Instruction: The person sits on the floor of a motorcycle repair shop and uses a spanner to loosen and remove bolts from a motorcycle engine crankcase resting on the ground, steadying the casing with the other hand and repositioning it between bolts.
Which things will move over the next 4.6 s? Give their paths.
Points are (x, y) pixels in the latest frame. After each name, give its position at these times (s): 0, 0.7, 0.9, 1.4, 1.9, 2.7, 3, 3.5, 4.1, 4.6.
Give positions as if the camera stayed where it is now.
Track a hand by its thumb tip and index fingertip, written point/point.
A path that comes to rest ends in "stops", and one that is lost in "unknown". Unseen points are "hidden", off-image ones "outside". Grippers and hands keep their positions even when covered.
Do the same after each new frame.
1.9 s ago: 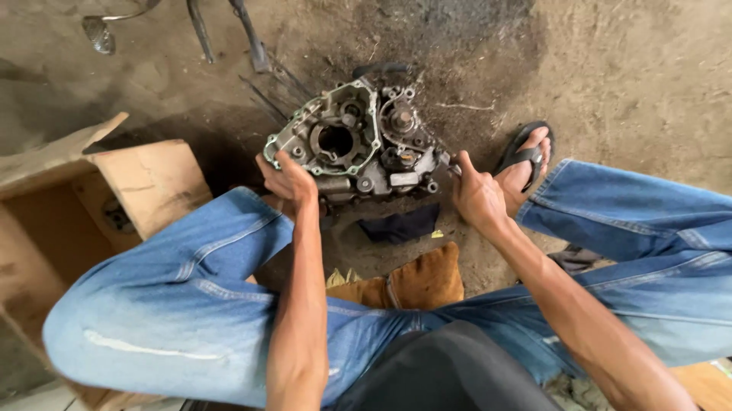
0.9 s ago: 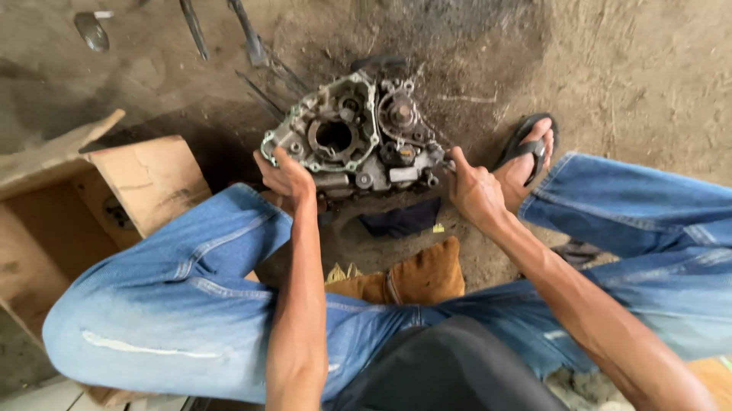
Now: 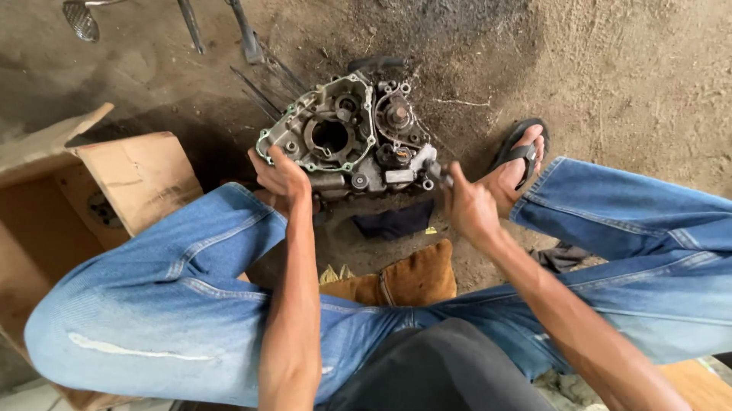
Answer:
right hand: (449, 180)/(450, 169) (451, 182)/(451, 175) (456, 180)/(449, 176) (449, 190)/(453, 167) (451, 182)/(456, 170) (444, 185)/(453, 171) (445, 184)/(449, 179) (455, 180)/(459, 173) (439, 187)/(448, 172) (436, 183)/(436, 174)

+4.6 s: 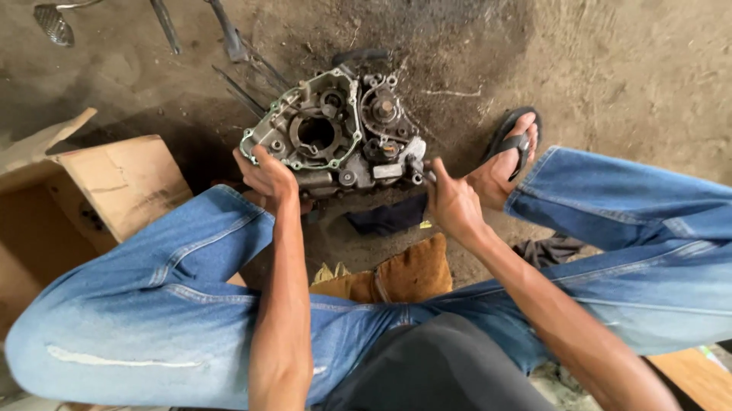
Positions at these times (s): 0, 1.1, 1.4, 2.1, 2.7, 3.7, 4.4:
small metal spanner: (430, 175) (433, 144) (436, 146) (434, 151) (434, 147) (425, 168) (429, 140)
left hand: (253, 144)/(246, 140) (255, 147)/(238, 148) (257, 148)/(254, 145) (271, 146)/(245, 148) (272, 149)/(242, 152) (269, 147)/(242, 147) (275, 152)/(246, 156)
right hand: (427, 177)/(427, 168) (433, 151)/(440, 130) (434, 155)/(442, 135) (434, 162)/(431, 148) (435, 158)/(433, 142) (429, 167)/(432, 137) (425, 151)/(430, 134)

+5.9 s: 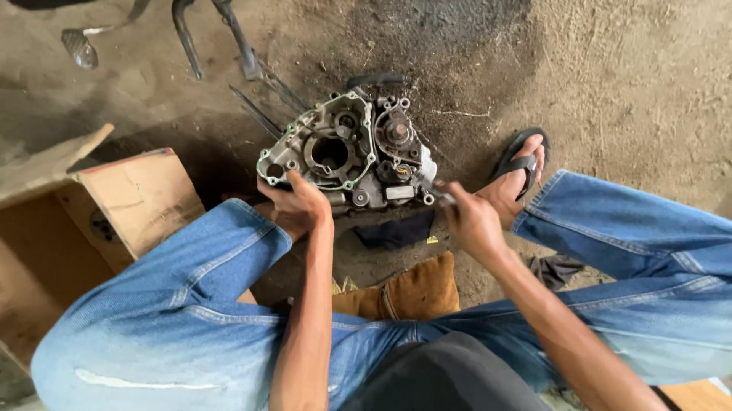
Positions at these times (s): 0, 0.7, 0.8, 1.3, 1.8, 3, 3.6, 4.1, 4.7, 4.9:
small metal spanner: (441, 194) (442, 200) (435, 214) (441, 224) (461, 211) (449, 197) (459, 201) (433, 211) (437, 225) (435, 202)
right hand: (451, 201)/(450, 182) (449, 210)/(444, 193) (446, 217)/(440, 210) (444, 225)/(441, 210) (456, 220)/(458, 206) (446, 203)/(448, 181) (461, 212)/(461, 202) (437, 224)/(430, 205) (432, 235)/(433, 219) (438, 212)/(442, 196)

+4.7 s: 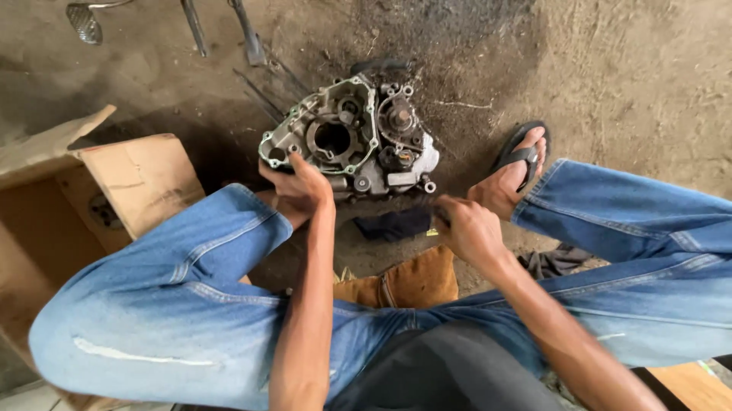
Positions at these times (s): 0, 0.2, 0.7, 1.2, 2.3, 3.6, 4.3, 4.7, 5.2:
small metal spanner: (439, 212) (438, 189) (434, 189) (447, 218) (433, 187) (438, 164) (443, 144) (443, 139) (439, 136)
right hand: (434, 222)/(435, 207) (440, 199)/(445, 182) (437, 206)/(438, 189) (439, 233)/(436, 211) (430, 195)/(432, 178) (444, 175)/(444, 156) (449, 154)/(448, 140) (441, 148)/(445, 135) (438, 146)/(441, 136)

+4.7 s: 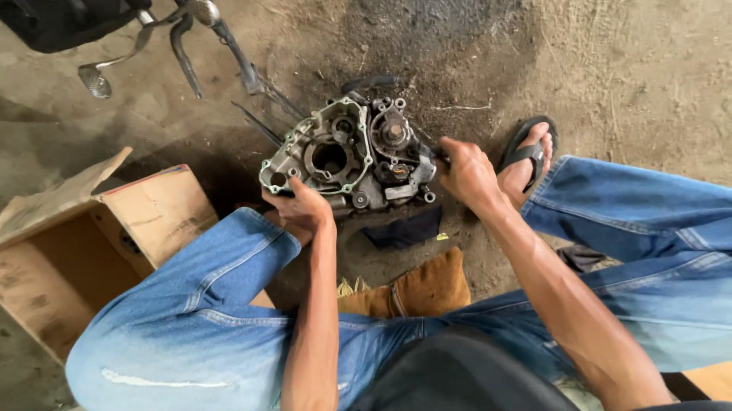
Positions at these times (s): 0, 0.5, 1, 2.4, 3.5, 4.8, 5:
grey metal engine crankcase: (351, 156) (351, 161) (357, 163) (319, 186) (335, 160) (333, 152) (332, 150)
small metal spanner: (440, 154) (436, 151) (448, 162) (428, 189) (395, 193) (398, 202) (404, 197)
left hand: (289, 178)/(263, 184) (287, 180)/(260, 189) (293, 180)/(268, 175) (257, 191)/(256, 181) (273, 176)/(259, 178) (302, 172)/(276, 188) (317, 167)/(273, 190)
right hand: (439, 163)/(442, 150) (436, 161)/(438, 151) (446, 165)/(452, 161) (435, 200)/(432, 183) (404, 208)/(394, 192) (401, 213)/(393, 197) (403, 205)/(395, 189)

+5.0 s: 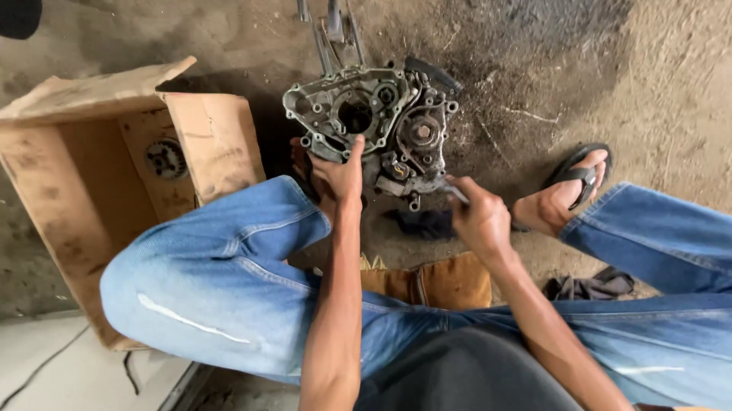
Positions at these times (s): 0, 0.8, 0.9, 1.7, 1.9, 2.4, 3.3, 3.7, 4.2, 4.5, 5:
small metal spanner: (455, 192) (448, 195) (457, 192) (451, 184) (455, 179) (457, 180) (458, 171) (464, 173) (496, 170) (465, 175) (457, 185)
left hand: (360, 140)/(306, 152) (366, 152)/(309, 148) (367, 149)/(308, 146) (373, 150)/(309, 152) (376, 148)/(309, 159) (377, 147)/(311, 156) stops
right hand: (451, 200)/(448, 181) (452, 193)/(444, 181) (456, 206)/(452, 190) (458, 188)/(459, 174) (460, 185)/(458, 168) (457, 173)/(460, 163) (464, 173)/(464, 167) (462, 175)/(461, 170) (497, 173)/(495, 168) (460, 175)/(459, 167) (454, 188)/(459, 179)

